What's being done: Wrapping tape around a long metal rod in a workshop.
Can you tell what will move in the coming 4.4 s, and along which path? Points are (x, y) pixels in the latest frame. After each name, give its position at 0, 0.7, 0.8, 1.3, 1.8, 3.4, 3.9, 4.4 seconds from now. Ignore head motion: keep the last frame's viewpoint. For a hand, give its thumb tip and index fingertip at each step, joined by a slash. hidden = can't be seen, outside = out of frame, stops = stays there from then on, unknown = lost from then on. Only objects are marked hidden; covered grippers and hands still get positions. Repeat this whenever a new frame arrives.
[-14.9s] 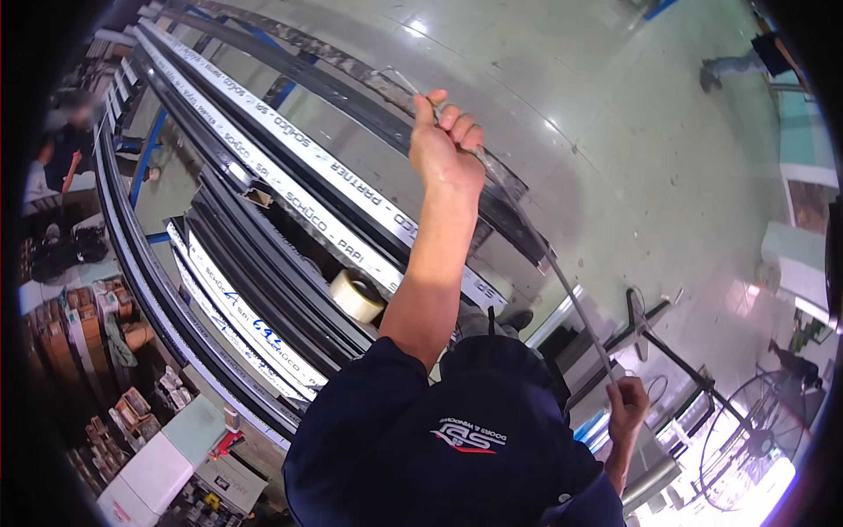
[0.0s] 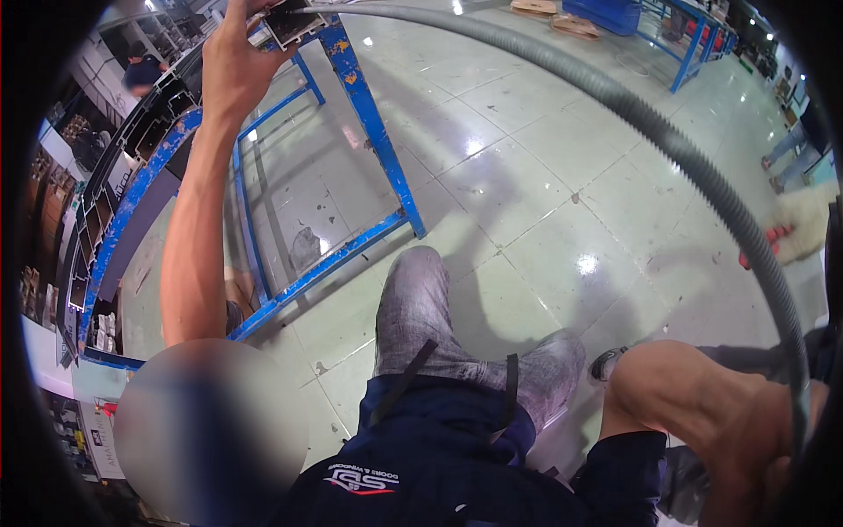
long threaded metal rod: hidden (639, 164) (583, 196) (630, 222) (567, 256) (708, 514) (700, 404) (752, 471)
left hand: (294, 34)/outside (280, 44)/outside (295, 36)/outside (296, 36)/outside (303, 36)/outside (307, 27)/outside (307, 39)/outside (311, 36)/outside

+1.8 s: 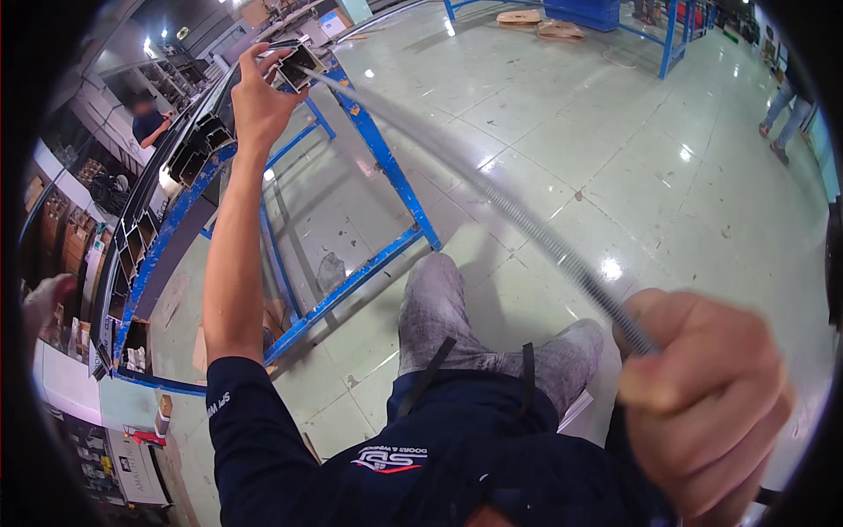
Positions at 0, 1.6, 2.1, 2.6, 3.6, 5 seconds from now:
long threaded metal rod: (494, 195) (621, 328) (599, 258) (624, 255) (587, 256) (703, 172)
left hand: (309, 81)/(274, 45) (312, 74)/(270, 47) (313, 83)/(285, 49) (316, 81)/(288, 46) (296, 89)/(291, 47) (281, 91)/(273, 51)
right hand: (656, 489)/(702, 424) outside/(721, 471) (731, 466)/(735, 435) (745, 494)/(725, 469) outside/(704, 488) unknown

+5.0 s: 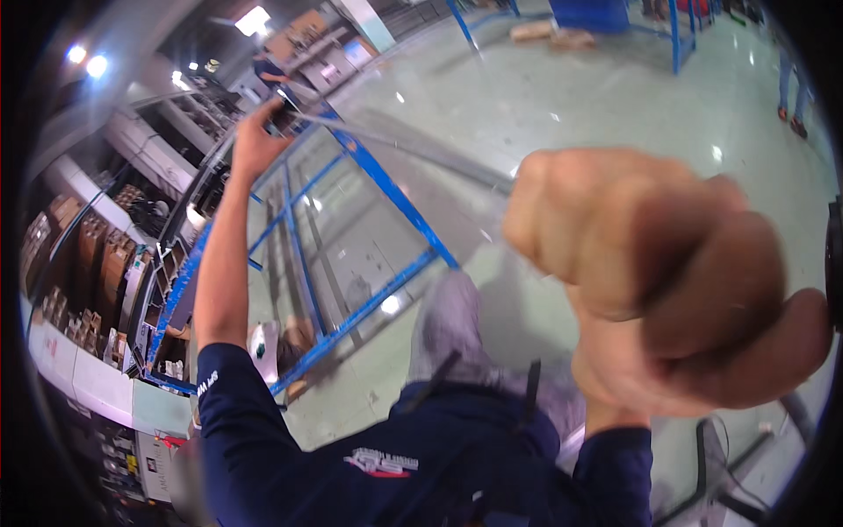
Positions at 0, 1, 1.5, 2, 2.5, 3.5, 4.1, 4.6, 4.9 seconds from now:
long threaded metal rod: (428, 155) (373, 58) (336, 15) (378, 140) (359, 142) (413, 122) (386, 125) (383, 169) (373, 197)
right hand: (791, 335)/(661, 357) outside/(620, 45) unknown

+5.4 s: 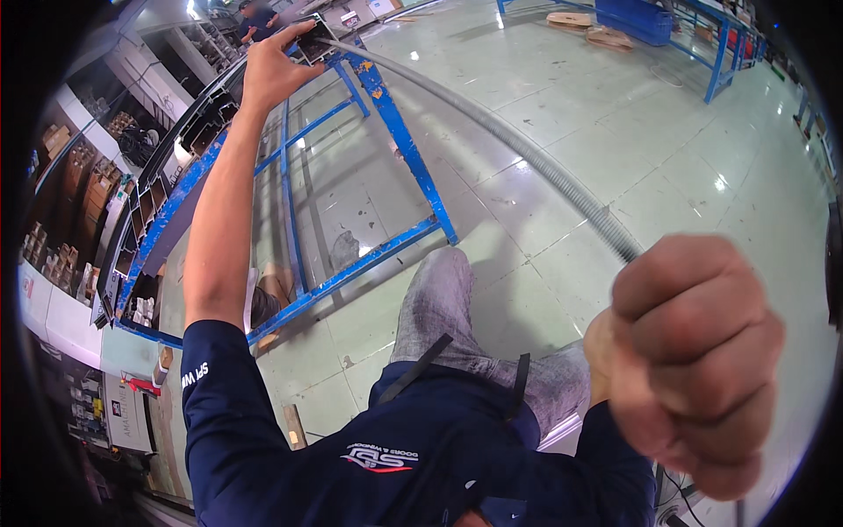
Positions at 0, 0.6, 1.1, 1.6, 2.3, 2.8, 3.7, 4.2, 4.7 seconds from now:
long threaded metal rod: (507, 136) (574, 20) (597, 50) (567, 18) (451, 192) (559, 37) (435, 205) (588, 86) (578, 53)
left hand: (319, 63)/(315, 22) (326, 62)/(320, 22) (334, 61)/(319, 22) (330, 55)/(293, 36) (339, 56)/(305, 27) (355, 46)/(312, 25) (335, 62)/(307, 28) (353, 51)/(316, 25) (358, 52)/(325, 19)
right hand: (657, 451)/(663, 413) (815, 258)/(804, 273) (822, 320)/(809, 322) (807, 257)/(770, 238) (549, 405)/(560, 367) (755, 332)/(712, 228) (552, 384)/(523, 371) (711, 405)/(708, 350) (804, 365)/(794, 301)

